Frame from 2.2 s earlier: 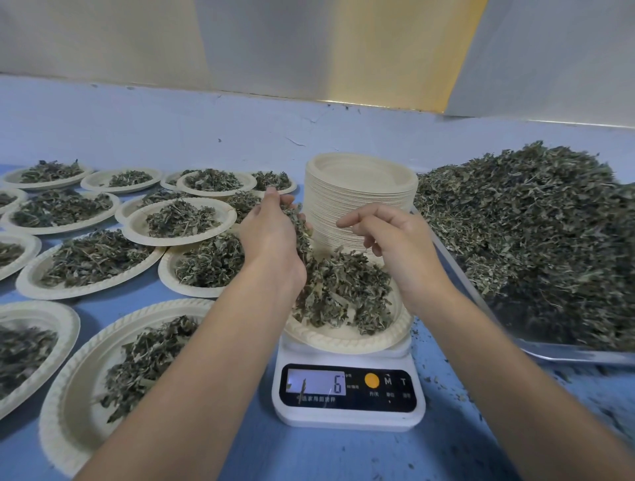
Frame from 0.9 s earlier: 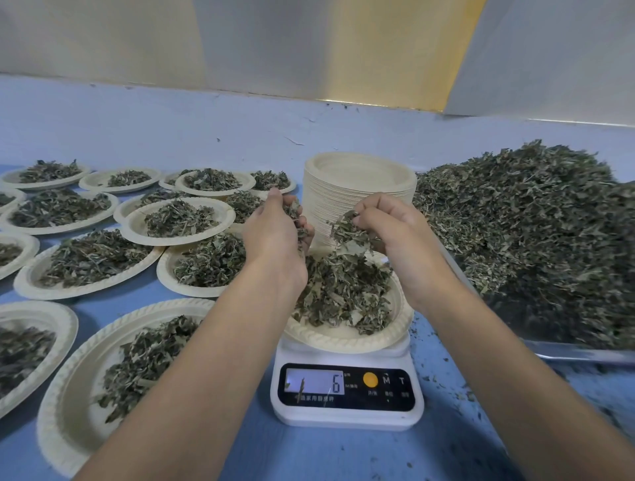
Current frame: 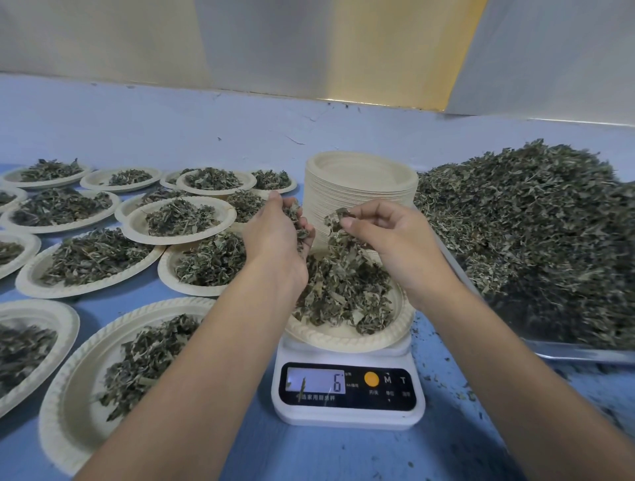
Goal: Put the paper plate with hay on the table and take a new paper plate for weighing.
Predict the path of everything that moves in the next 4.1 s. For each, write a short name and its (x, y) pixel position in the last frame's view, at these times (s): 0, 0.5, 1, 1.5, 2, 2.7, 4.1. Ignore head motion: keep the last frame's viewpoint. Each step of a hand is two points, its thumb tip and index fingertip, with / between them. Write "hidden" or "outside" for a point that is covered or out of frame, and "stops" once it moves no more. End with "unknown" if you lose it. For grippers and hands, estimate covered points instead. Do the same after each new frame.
small handful of dried leaves: (297, 222) (296, 222) (296, 222) (296, 223) (303, 218) (343, 198) (494, 242)
left hand: (277, 192)/(295, 199) (276, 193)/(294, 200) (279, 194)/(295, 201) (278, 195)/(295, 201) (283, 185)/(304, 195) (326, 168)/(345, 172) (511, 193)/(508, 220)
right hand: (338, 220)/(342, 218) (349, 206)/(352, 203) (360, 200)/(363, 195) (352, 208)/(345, 204) (326, 215)/(325, 204) (379, 189)/(376, 171) (502, 229)/(477, 225)

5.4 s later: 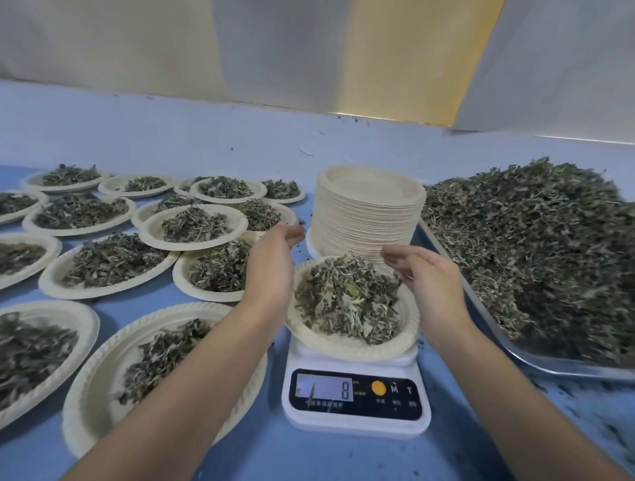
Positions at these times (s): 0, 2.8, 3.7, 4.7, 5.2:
paper plate with hay: (351, 306) (126, 300) stops
paper plate: (372, 186) (372, 186) (370, 184) (346, 183) (362, 286)
left hand: (283, 224)/(308, 223) (265, 184)/(287, 180) (283, 184)/(304, 177) (289, 198)/(284, 172) (274, 227)/(283, 273)
right hand: (402, 265)/(383, 247) (280, 199)/(277, 201) (353, 190)/(354, 202) (416, 187)/(425, 147) (457, 262)/(427, 272)

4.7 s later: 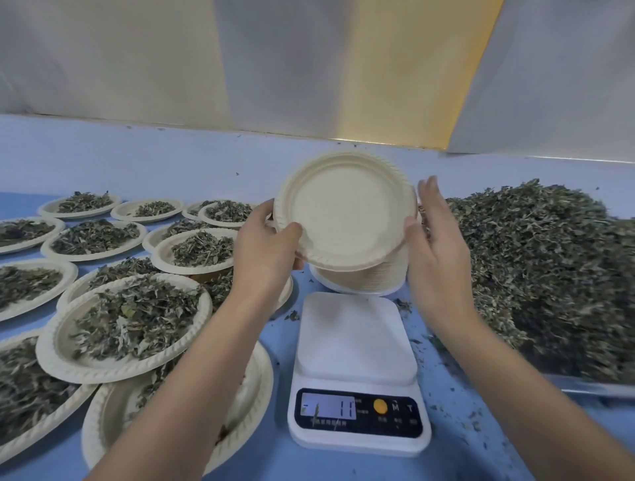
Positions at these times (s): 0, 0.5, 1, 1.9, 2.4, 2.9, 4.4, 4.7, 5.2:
paper plate: (345, 210) (364, 308) (358, 329) (357, 334) stops
large handful of dried leaves: hidden hidden hidden hidden hidden (453, 263) (486, 275) (483, 224) (351, 259)
left hand: (293, 225)/(288, 200) (279, 253)/(287, 295) (274, 275)/(289, 305) (417, 227)/(412, 253) (456, 198)/(450, 225) (431, 197)/(432, 223) (432, 219)/(453, 239) (391, 221)/(413, 236) (325, 212)/(347, 222)
right hand: (410, 214)/(417, 177) (452, 283)/(424, 292) (440, 299)/(416, 314) (472, 286)/(480, 264) (450, 291)/(487, 273) (432, 275)/(430, 256) (521, 245)/(499, 251) (520, 200)/(478, 204) (361, 229)/(355, 245)

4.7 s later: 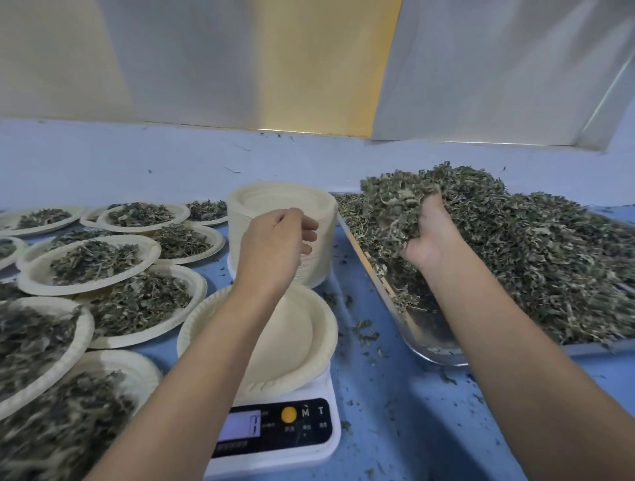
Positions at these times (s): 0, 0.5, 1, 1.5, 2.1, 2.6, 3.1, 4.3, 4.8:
large handful of dried leaves: (397, 208) (260, 257) (247, 269) (243, 266) (225, 251) (226, 253) (241, 257) (213, 252) (235, 249)
left hand: (295, 212)/(319, 226) (220, 208)/(249, 217) (235, 236)/(250, 242) (213, 226)/(232, 239) (203, 216)/(218, 227) (206, 219)/(217, 229) (223, 229)/(244, 232) (194, 222)/(202, 231) (220, 223)/(236, 230)
right hand: (425, 182)/(388, 188) (264, 223)/(259, 241) (233, 231)/(236, 233) (264, 240)/(262, 253) (274, 280)/(243, 266) (261, 257)/(246, 248) (224, 267)/(221, 242) (256, 258)/(240, 273) (229, 268)/(225, 240)

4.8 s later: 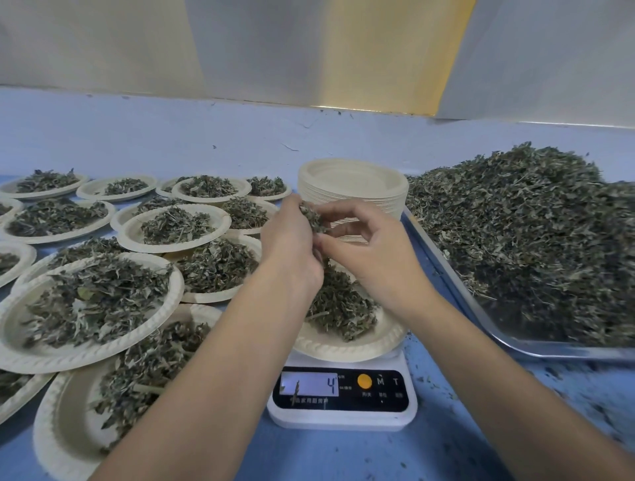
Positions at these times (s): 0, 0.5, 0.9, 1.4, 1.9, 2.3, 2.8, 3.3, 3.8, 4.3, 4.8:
large handful of dried leaves: (313, 220) (329, 228) (299, 216) (289, 217) (290, 221) (291, 222) (292, 223) (293, 224) (312, 222) (337, 226) (315, 223)
left hand: (299, 194)/(315, 201) (318, 201)/(331, 202) (289, 192)/(300, 197) (283, 194)/(291, 197) (282, 197)/(290, 200) (286, 198)/(293, 201) (289, 203)/(294, 203) (289, 204)/(295, 202) (306, 195)/(323, 196) (344, 204)/(361, 200) (316, 205)/(332, 195)
right hand: (313, 236)/(312, 209) (325, 233)/(325, 216) (355, 216)/(358, 221) (343, 238)/(343, 225) (346, 239)/(341, 229) (348, 232)/(345, 219) (356, 226)/(348, 216) (349, 224)/(334, 210) (327, 231)/(327, 205) (346, 220)/(343, 199) (345, 222)/(348, 214)

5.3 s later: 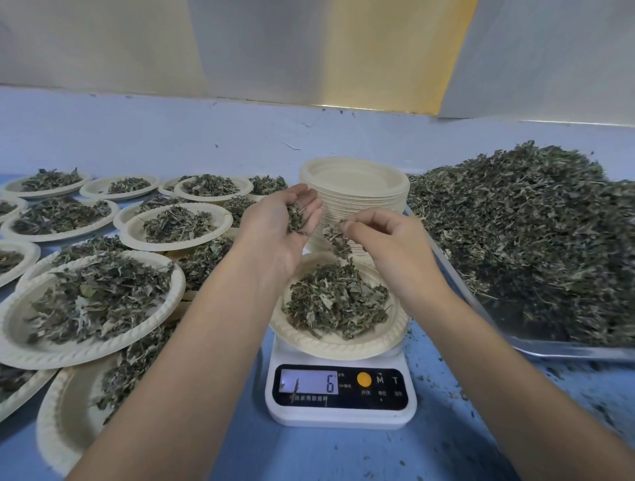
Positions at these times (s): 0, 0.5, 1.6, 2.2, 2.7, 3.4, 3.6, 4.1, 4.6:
large handful of dried leaves: (296, 218) (294, 219) (305, 223) (337, 219) (312, 216) (307, 227) (307, 226) (349, 200) (489, 246)
left hand: (295, 198)/(311, 185) (297, 200)/(312, 189) (312, 206)/(323, 187) (329, 203)/(349, 197) (313, 201)/(330, 189) (316, 210)/(322, 199) (318, 202)/(323, 200) (352, 183)/(362, 169) (485, 211)/(504, 211)
right hand: (339, 221)/(338, 227) (339, 220)/(344, 222) (337, 231)/(339, 207) (344, 221)/(344, 209) (353, 221)/(347, 215) (339, 222)/(338, 212) (339, 222)/(337, 213) (378, 193)/(372, 183) (511, 243)/(510, 232)

